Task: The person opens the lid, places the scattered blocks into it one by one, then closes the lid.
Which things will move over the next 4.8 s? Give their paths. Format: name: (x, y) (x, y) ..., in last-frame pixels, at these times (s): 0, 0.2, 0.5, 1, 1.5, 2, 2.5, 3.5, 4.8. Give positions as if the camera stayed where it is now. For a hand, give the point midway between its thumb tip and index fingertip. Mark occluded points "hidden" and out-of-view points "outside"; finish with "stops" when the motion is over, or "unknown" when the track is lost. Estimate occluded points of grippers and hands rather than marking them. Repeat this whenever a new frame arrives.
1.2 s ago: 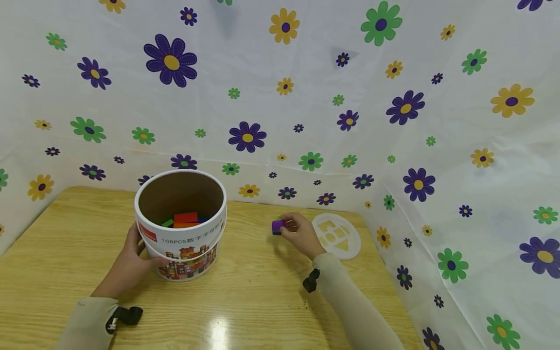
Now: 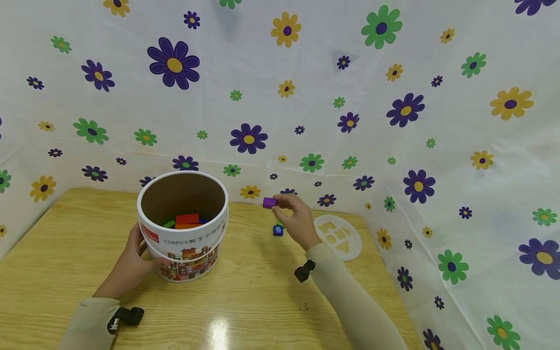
purple cylinder block: (270, 202) (262, 195) (245, 185) (207, 187) (190, 200) hidden hidden hidden hidden
right hand: (274, 202) (267, 196) (252, 185) (216, 188) (199, 201) (200, 201) (200, 201) (254, 198) (280, 231)

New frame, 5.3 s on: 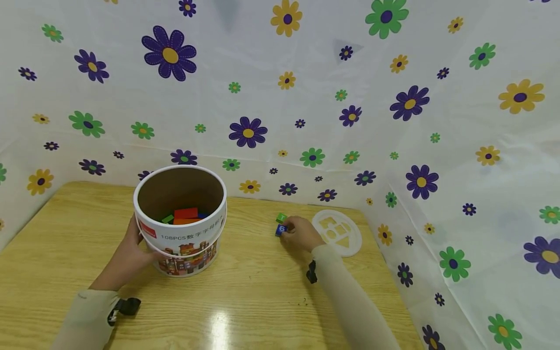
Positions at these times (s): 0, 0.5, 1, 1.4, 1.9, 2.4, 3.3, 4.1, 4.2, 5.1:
blue number 6 cube: (281, 230) (286, 214) (276, 206) (259, 195) (225, 186) (190, 193) hidden hidden hidden hidden
right hand: (283, 229) (288, 214) (279, 206) (263, 195) (232, 187) (199, 194) (192, 194) (206, 195) (220, 192) (284, 218)

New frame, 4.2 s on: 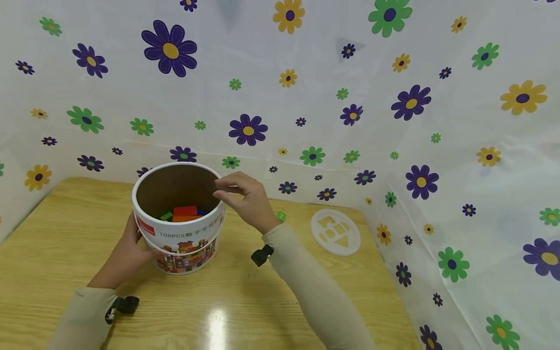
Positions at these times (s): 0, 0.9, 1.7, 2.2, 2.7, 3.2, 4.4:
green cube block: (281, 217) (281, 217) (280, 216) (280, 229) (281, 241) (280, 245) (238, 188)
right hand: (220, 190) (284, 216) (283, 217) (283, 229) (283, 240) (283, 244) (244, 191)

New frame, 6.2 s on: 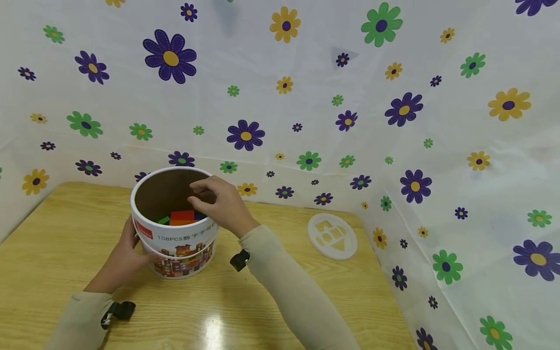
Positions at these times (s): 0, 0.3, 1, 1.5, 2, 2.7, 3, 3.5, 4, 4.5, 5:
white shape-sorter lid: (333, 236) (333, 236) (333, 236) (333, 236) (332, 234) (323, 228) (316, 220) (299, 208) (268, 190) (220, 181) (182, 187)
right hand: (196, 194) (207, 198) (287, 214) (325, 245) (326, 251) (314, 238) (307, 232) (291, 223) (264, 209) (223, 207) (191, 216)

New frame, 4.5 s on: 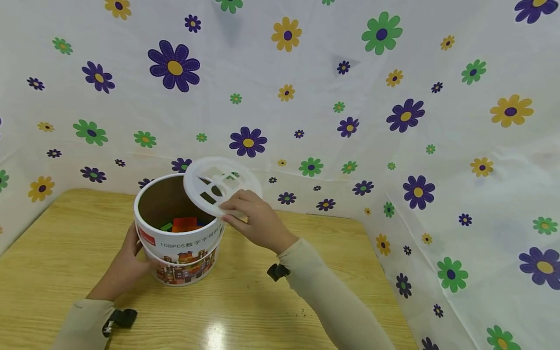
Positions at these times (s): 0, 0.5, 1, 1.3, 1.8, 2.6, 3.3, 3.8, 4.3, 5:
white shape-sorter lid: (222, 188) (186, 194) (179, 201) (179, 203) (180, 202) (180, 202) (180, 202) (180, 203) (180, 202) (195, 202)
white toy block bucket: (182, 235) (182, 236) (181, 235) (182, 236) (182, 235) (182, 234) (181, 235) (181, 234) (181, 234) (195, 233)
left hand: (161, 233) (161, 233) (162, 234) (144, 217) (156, 194) (157, 198) (156, 199) (156, 200) (152, 217) (169, 220)
right hand: (226, 213) (194, 222) (190, 231) (211, 205) (219, 196) (221, 196) (221, 197) (222, 196) (221, 210) (232, 217)

